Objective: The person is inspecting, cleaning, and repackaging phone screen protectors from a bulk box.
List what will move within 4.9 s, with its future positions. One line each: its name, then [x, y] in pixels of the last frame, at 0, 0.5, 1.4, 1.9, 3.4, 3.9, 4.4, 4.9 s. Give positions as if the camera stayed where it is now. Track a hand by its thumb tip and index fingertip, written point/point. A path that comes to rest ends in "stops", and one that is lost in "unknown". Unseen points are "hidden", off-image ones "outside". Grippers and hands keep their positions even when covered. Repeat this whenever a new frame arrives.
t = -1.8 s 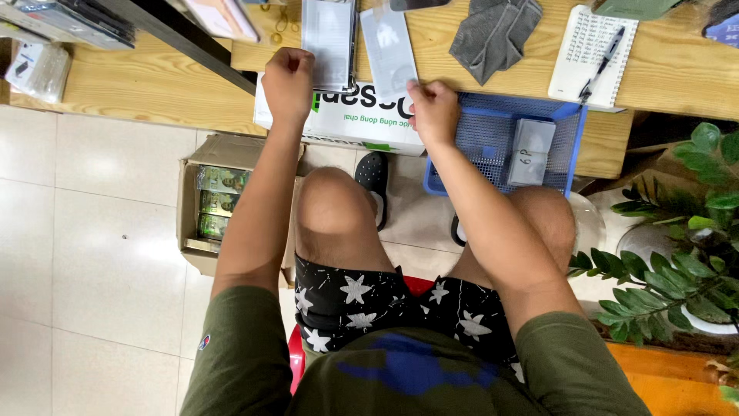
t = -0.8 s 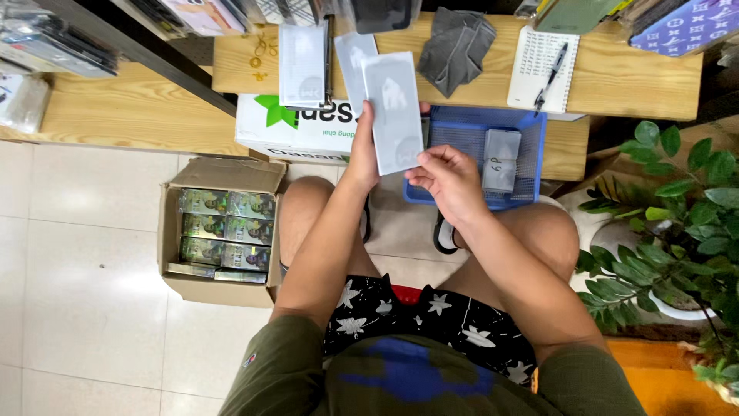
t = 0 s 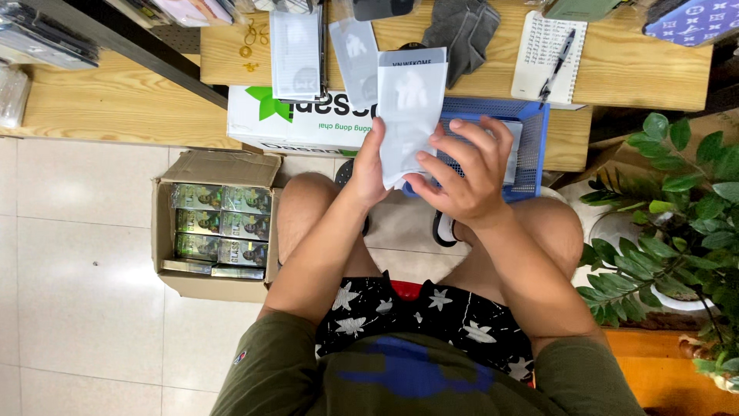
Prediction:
white VN.WEKOME protector sleeve: [410, 116] [441, 166] [452, 185] [445, 169] [363, 49] [416, 71] [364, 56] [379, 61]
black glass screen protector: hidden hidden [544, 109] [596, 94] [374, 121] [416, 141] [376, 126] [388, 134]
left hand: [376, 118]/[431, 118] [414, 155]/[460, 169] [425, 178]/[459, 193] [422, 159]/[453, 183] [336, 111]/[398, 112] [393, 133]/[434, 126] [338, 107]/[399, 108] [351, 115]/[412, 116]
right hand: [407, 170]/[417, 156] [515, 118]/[509, 94] [601, 82]/[602, 84] [671, 77]/[665, 88] [387, 233]/[365, 188] [407, 186]/[395, 113] [371, 237]/[351, 182] [404, 221]/[383, 161]

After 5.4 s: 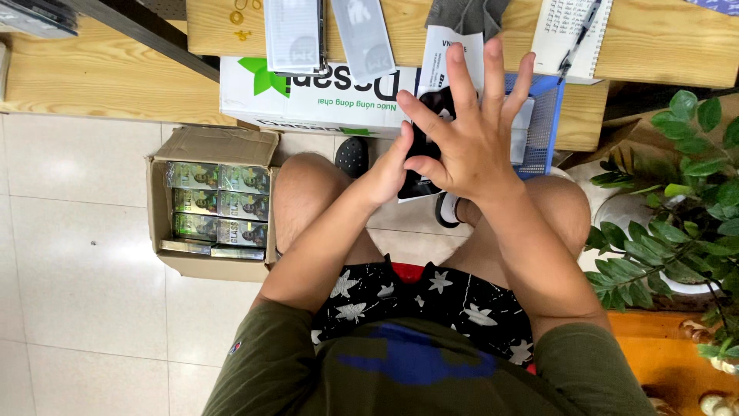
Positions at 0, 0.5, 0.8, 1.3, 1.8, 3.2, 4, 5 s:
white VN.WEKOME protector sleeve: [441, 58] [357, 12] [335, 10] [331, 7] [393, 21] [417, 43] [391, 27] [403, 39]
black glass screen protector: [426, 136] [366, 98] [351, 88] [348, 86] [391, 107] [400, 125] [394, 82] [385, 164]
white cleaning wipe: hidden hidden hidden [449, 97] [437, 108] [448, 110] [377, 135] [389, 104]
left hand: [406, 123]/[440, 102] [323, 76]/[385, 73] [309, 73]/[367, 72] [301, 70]/[374, 74] [353, 81]/[419, 91] [376, 110]/[425, 110] [357, 83]/[428, 80] [368, 98]/[426, 88]
right hand: [409, 173]/[396, 95] [460, 99]/[449, 84] [392, 149]/[398, 137] [457, 113]/[462, 115] [446, 123]/[448, 121] [457, 100]/[452, 95] [375, 214]/[369, 145] [359, 199]/[372, 107]

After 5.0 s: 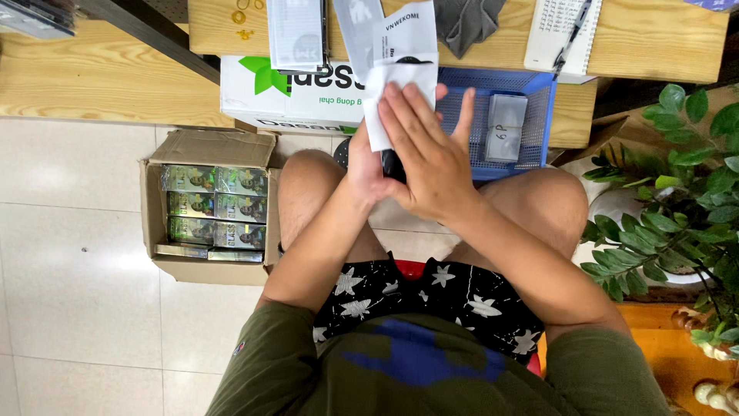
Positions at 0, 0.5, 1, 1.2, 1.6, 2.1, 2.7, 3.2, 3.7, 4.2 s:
white VN.WEKOME protector sleeve: [406, 37] [413, 35] [397, 37] [379, 31] [426, 27] [415, 27] [409, 27] [403, 36] [368, 25] [424, 44]
black glass screen protector: [389, 159] [414, 81] [398, 90] [386, 106] [411, 149] [398, 144] [410, 82] [402, 96] [383, 104] [405, 177]
white cleaning wipe: [396, 98] [398, 125] [390, 140] [391, 167] [431, 79] [414, 88] [409, 128] [405, 139] [397, 173] [419, 103]
left hand: [372, 95]/[429, 85] [387, 109]/[440, 99] [364, 97]/[427, 84] [351, 87]/[418, 72] [393, 105]/[428, 84] [374, 92]/[415, 80] [378, 92]/[433, 84] [372, 92]/[426, 83] [346, 81]/[408, 67] [389, 100]/[435, 91]
right hand: [368, 192]/[379, 102] [379, 204]/[386, 128] [375, 220]/[376, 142] [376, 237]/[381, 170] [391, 165]/[416, 83] [392, 174]/[410, 93] [382, 202]/[391, 130] [374, 202]/[387, 148] [403, 189]/[385, 178] [401, 149]/[396, 113]

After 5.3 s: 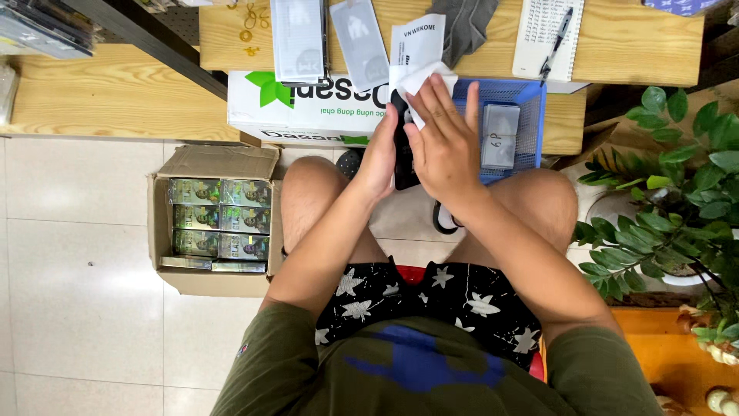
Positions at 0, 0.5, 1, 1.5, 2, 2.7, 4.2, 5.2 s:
white VN.WEKOME protector sleeve: [417, 44] [387, 44] [350, 33] [395, 44] [356, 39] [395, 94] [416, 156] [427, 154]
black glass screen protector: [403, 148] [388, 107] [369, 112] [392, 126] [399, 121] [455, 88] [481, 76] [468, 67]
white cleaning wipe: [425, 86] [392, 156] [423, 148] [495, 46] [502, 41] stops
left hand: [389, 104]/[412, 85] [356, 88]/[412, 81] [325, 80]/[387, 67] [359, 89]/[416, 84] [369, 78]/[377, 81] [392, 99]/[386, 83] [426, 125]/[422, 111] [425, 120]/[416, 82]
right hand: [408, 123]/[405, 92] [392, 191]/[375, 169] [440, 154]/[435, 126] [518, 25]/[522, 24] [431, 85]/[383, 98] [489, 62]/[450, 64] [521, 57]/[487, 36] [495, 66]/[457, 40]

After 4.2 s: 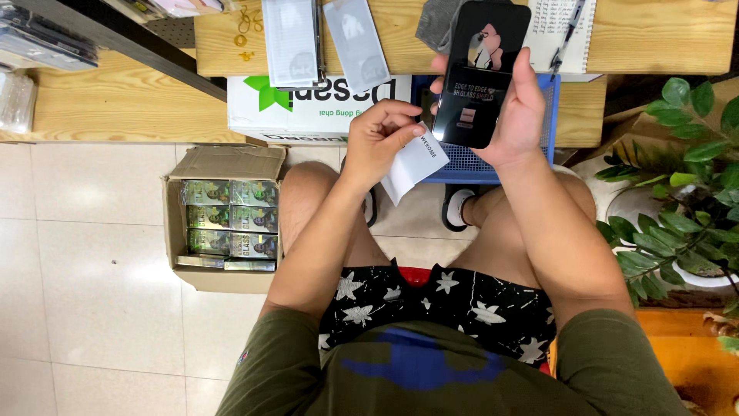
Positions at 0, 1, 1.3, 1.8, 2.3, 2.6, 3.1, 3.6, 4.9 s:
white VN.WEKOME protector sleeve: [413, 162] [424, 159] [426, 160] [419, 172] [425, 156] [416, 152] [419, 144] [395, 121] [361, 40]
black glass screen protector: [480, 75] [463, 67] [461, 80] [444, 97] [447, 88] hidden hidden hidden hidden
white translucent protector sleeve: [290, 42] [290, 42] [290, 42] [290, 42] [290, 42] [290, 42] [290, 42] [290, 42] [293, 22]
left hand: [422, 128]/[418, 114] [421, 124]/[412, 83] [428, 128]/[417, 87] [424, 123]/[407, 83] [433, 135]/[426, 124] [426, 128]/[418, 121] [429, 140]/[421, 101] [394, 100]/[374, 73] [328, 58]/[275, 18]
right hand: [523, 54]/[486, 32] [492, 67]/[452, 38] [489, 78]/[492, 9] [485, 65]/[427, 82] [492, 66]/[434, 76] [454, 94]/[422, 100] [444, 89]/[444, 83] [406, 131]/[404, 121] [376, 62]/[387, 66]

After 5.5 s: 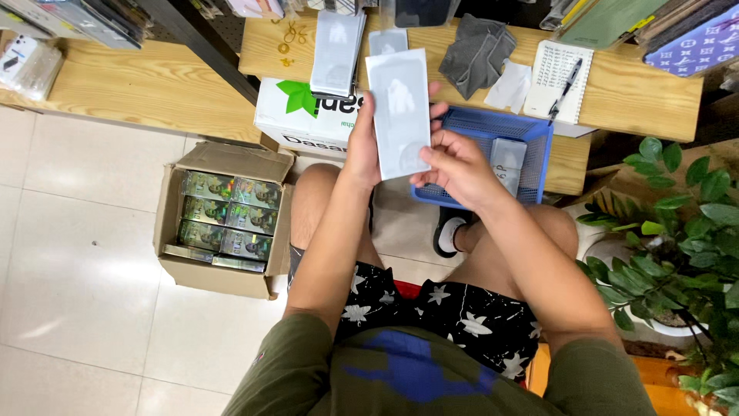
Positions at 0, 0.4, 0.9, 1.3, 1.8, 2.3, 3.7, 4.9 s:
white translucent protector sleeve: [400, 113] [411, 132] [408, 134] [461, 192] [466, 203] [454, 206] [402, 199] [378, 178]
black glass screen protector: hidden hidden [416, 76] [492, 154] [502, 159] [558, 149] [421, 145] [400, 134]
left hand: [368, 91]/[422, 80] [377, 116]/[448, 127] [377, 118]/[444, 136] [440, 160]/[486, 195] [455, 180]/[485, 201] [444, 181]/[476, 205] [400, 120]/[448, 133] [371, 113]/[424, 114]
right hand: [423, 150]/[420, 151] [414, 174]/[417, 173] [408, 186]/[409, 189] [523, 154]/[480, 118] [522, 140]/[520, 149] [650, 131]/[607, 102] [419, 199]/[417, 148] [386, 233]/[377, 187]

